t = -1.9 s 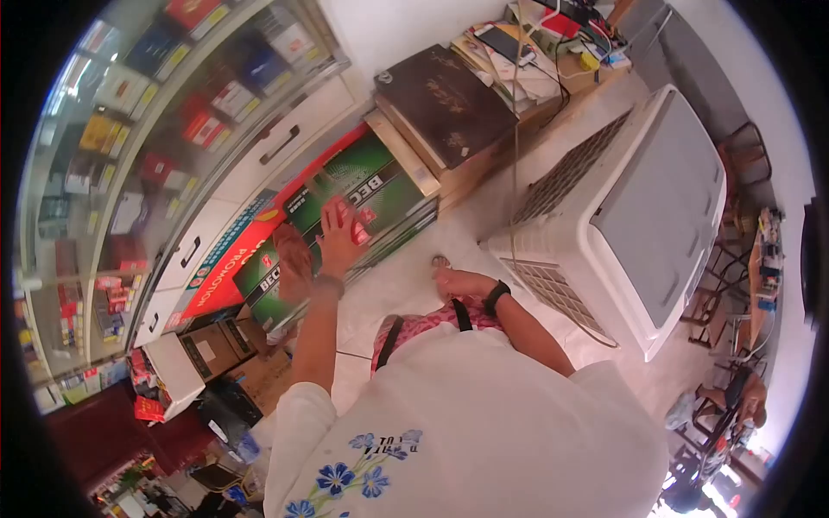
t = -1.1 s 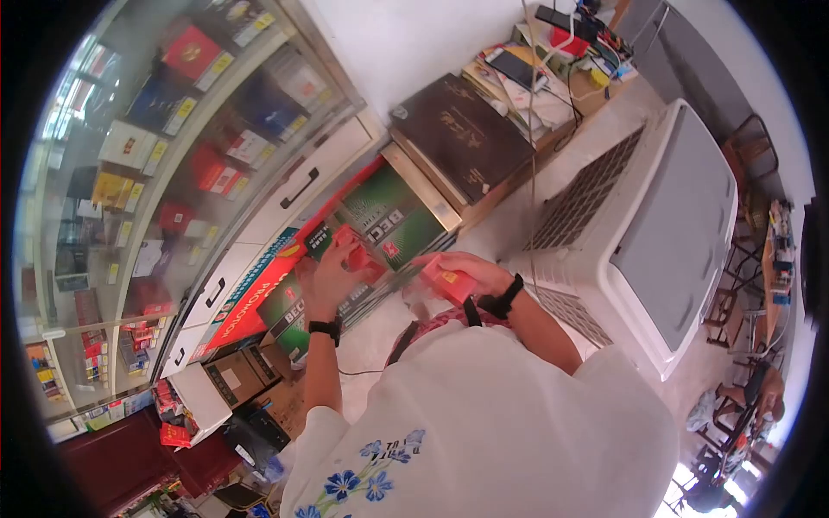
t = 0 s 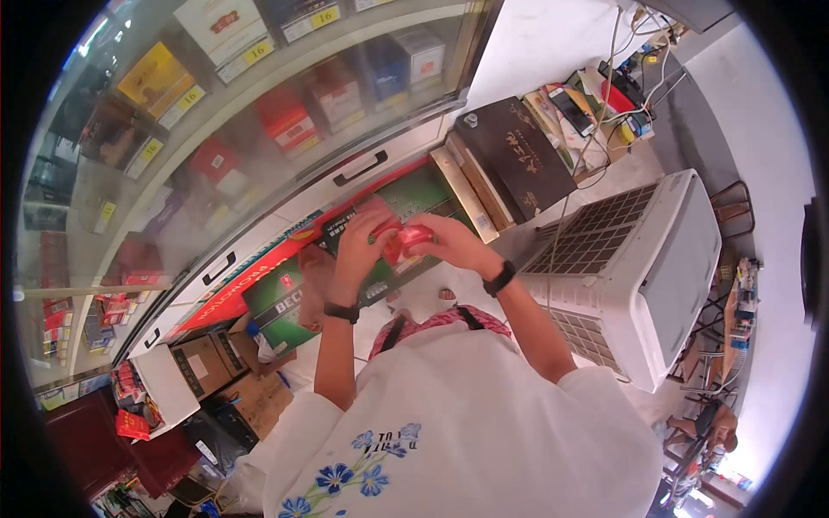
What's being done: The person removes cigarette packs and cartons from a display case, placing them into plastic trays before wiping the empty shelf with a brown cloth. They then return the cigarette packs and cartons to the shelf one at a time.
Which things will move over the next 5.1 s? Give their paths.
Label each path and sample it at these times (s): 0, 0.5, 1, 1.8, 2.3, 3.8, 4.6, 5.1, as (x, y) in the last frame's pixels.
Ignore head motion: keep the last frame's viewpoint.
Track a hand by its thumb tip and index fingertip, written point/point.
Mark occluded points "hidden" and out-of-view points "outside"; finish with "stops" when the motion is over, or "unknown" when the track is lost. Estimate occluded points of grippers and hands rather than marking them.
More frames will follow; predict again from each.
clear plastic tray of red cigarette packs: (386, 234) (381, 232) (383, 231) (381, 222) (376, 219) (391, 221) (396, 242) (375, 254)
red cigarette pack: (414, 237) (415, 248) (420, 256) (403, 255) hidden hidden hidden hidden
left hand: (392, 233)/(388, 216) (396, 248)/(393, 233) (402, 249)/(363, 226) (396, 235)/(369, 221) (369, 239)/(382, 228) (386, 236)/(381, 224) (419, 276)/(386, 244) (362, 257)/(367, 251)
right hand: (414, 251)/(409, 229) (411, 263)/(414, 235) (409, 272)/(409, 243) (417, 251)/(400, 232) (397, 254)/(398, 228) (413, 256)/(402, 223) (411, 271)/(401, 238) (391, 261)/(389, 247)

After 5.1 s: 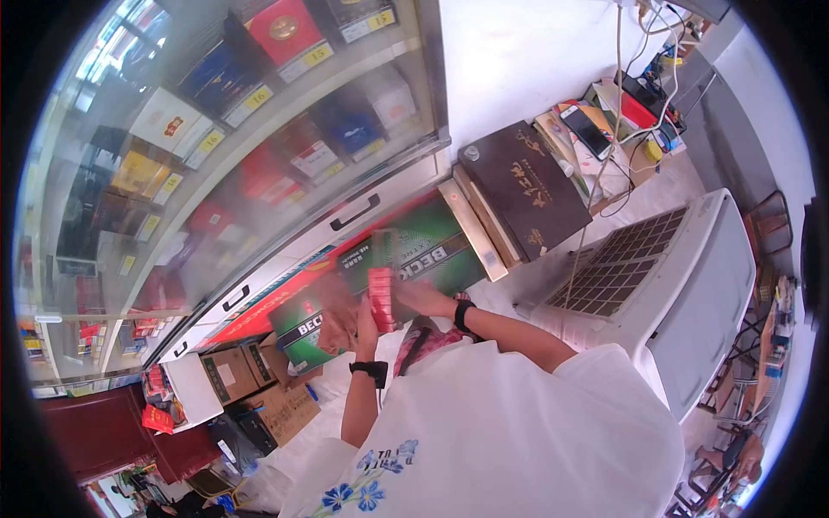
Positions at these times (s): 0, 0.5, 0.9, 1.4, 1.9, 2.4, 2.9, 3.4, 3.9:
clear plastic tray of red cigarette packs: (381, 290) (381, 271) (377, 263) (378, 282) (381, 291) (388, 292) (381, 295) (370, 322) (331, 410)
left hand: (367, 293)/(375, 286) (389, 287)/(371, 280) (384, 284)/(373, 283) (362, 297)/(374, 303) (377, 298)/(381, 300) (381, 286)/(395, 283) (386, 295)/(384, 277) (371, 313)/(371, 291) (330, 416)/(333, 391)
right hand: (394, 297)/(396, 282) (364, 271)/(368, 252) (364, 270)/(372, 271) (366, 268)/(377, 271) (383, 268)/(391, 248) (393, 286)/(400, 270) (389, 298)/(390, 292) (373, 318)/(381, 302) (368, 430)/(356, 386)

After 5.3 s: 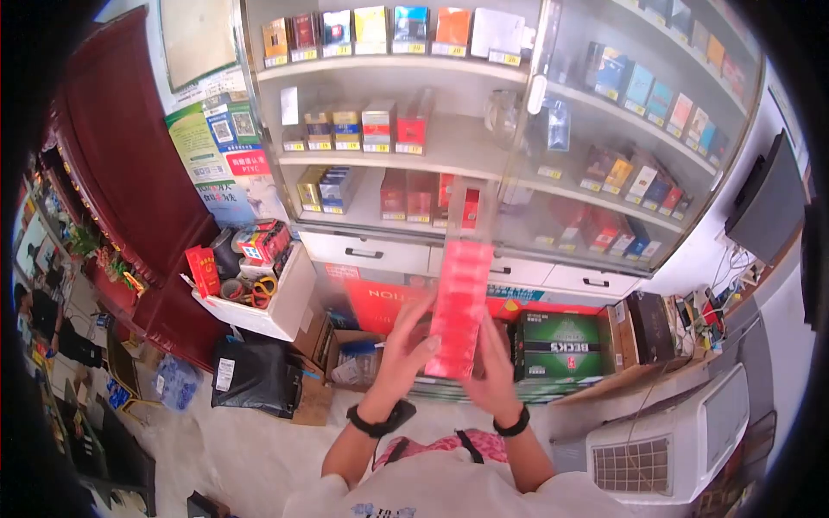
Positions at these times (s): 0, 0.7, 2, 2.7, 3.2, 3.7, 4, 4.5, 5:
clear plastic tray of red cigarette packs: (461, 291) (455, 165) (444, 127) stops
gold cigarette carton: (614, 339) (614, 339) (614, 339) (614, 339) (609, 334) (586, 347) (569, 329) (478, 282) (479, 263)
left hand: (440, 339)/(433, 291) (434, 150)/(443, 143) (409, 216)/(408, 191) (480, 380)/(480, 372) (461, 403)/(457, 402) (477, 386)/(474, 385) (520, 367)/(515, 353) (489, 327)/(488, 310) (498, 291)/(484, 270)
right hand: (460, 363)/(481, 316) (460, 212)/(479, 163) (451, 210)/(470, 181) (570, 355)/(574, 355) (610, 356)/(620, 345) (586, 373)/(600, 358) (579, 357)/(582, 333) (507, 303)/(495, 286) (506, 291)/(487, 286)

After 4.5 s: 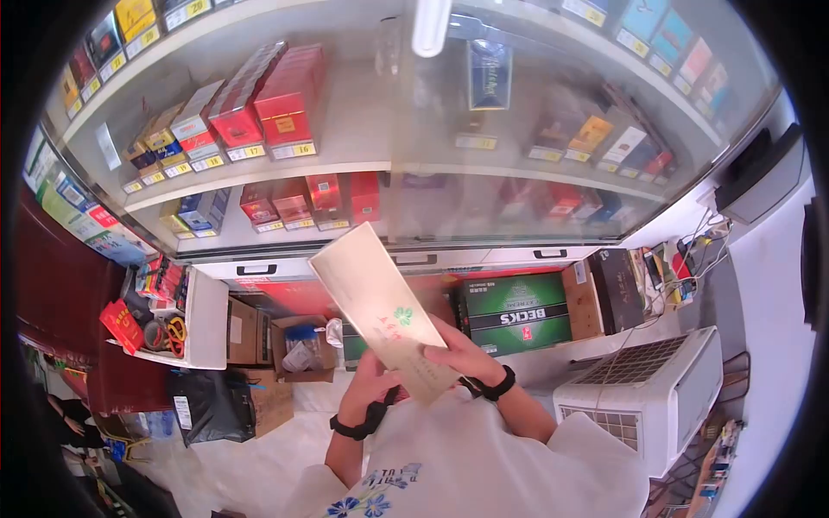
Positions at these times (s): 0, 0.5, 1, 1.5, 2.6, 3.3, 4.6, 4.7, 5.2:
gold cigarette carton: (385, 311) (378, 289) (377, 270) (386, 247) (338, 99) (343, 90) (457, 279) (447, 301) (297, 316)
left hand: (405, 376)/(404, 342) (401, 357)/(382, 315) (335, 347)/(310, 272) (350, 301)/(385, 277) (321, 214)/(301, 167) (350, 195)/(329, 158) (330, 269)/(348, 223) (300, 288)/(345, 248) (198, 362)/(222, 306)
right hand: (422, 352)/(407, 315) (421, 328)/(399, 311) (391, 394)/(411, 302) (356, 401)/(395, 344) (341, 156)/(360, 100) (333, 127)/(349, 69) (586, 333)/(609, 287) (591, 313)/(597, 270) (405, 258)/(404, 222)

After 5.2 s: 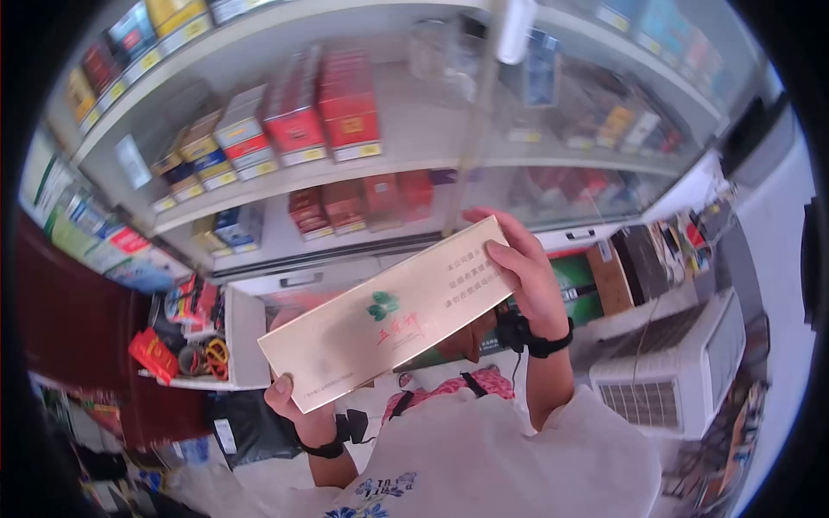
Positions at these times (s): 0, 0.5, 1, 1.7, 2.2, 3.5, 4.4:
gold cigarette carton: (386, 315) (332, 284) (487, 263) (440, 142) (398, 92) stops
sliding glass door with white handle: (622, 71) (622, 71) (622, 71) (622, 71) (622, 71) (594, 55) (575, 59)
left hand: (285, 379)/(297, 317) (438, 400)/(294, 344) (545, 382)/(432, 320) (486, 237)/(411, 181) (402, 170)/(371, 143) (473, 205)/(450, 194) (492, 219)/(448, 226)
right hand: (494, 244)/(483, 213) (419, 414)/(409, 279) (529, 397)/(502, 263) (513, 224)/(478, 163) (418, 157)/(437, 106) (535, 343)/(536, 323) (566, 314)/(573, 299)

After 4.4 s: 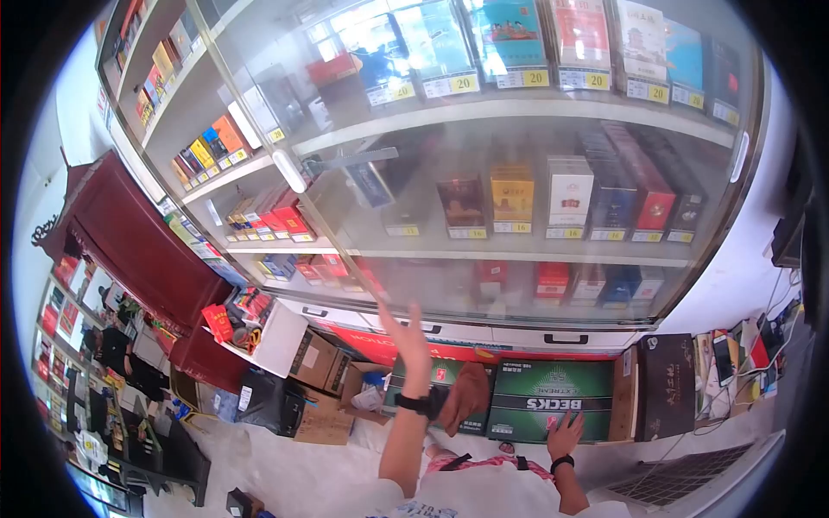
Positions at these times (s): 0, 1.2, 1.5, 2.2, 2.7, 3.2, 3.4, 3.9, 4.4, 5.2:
sliding glass door with white handle: (499, 129) (425, 120) (338, 144) (282, 165) (262, 174) (232, 180) (249, 132) stops
sliding glass door with white handle: (538, 129) (538, 129) (538, 129) (538, 129) (538, 129) (538, 129) (538, 129) (538, 129) (544, 117) (450, 121)
left hand: (409, 300)/(379, 298) (346, 280)/(326, 283) (345, 283)/(331, 286) unknown
right hand: (554, 423)/(571, 409) (554, 420)/(572, 406) (551, 424)/(572, 405) (550, 422)/(572, 405) (536, 432)/(560, 410) (517, 426)/(541, 411) (524, 406)/(546, 395) (671, 233)/(707, 201) (729, 182)/(739, 168) (610, 186)/(615, 133)

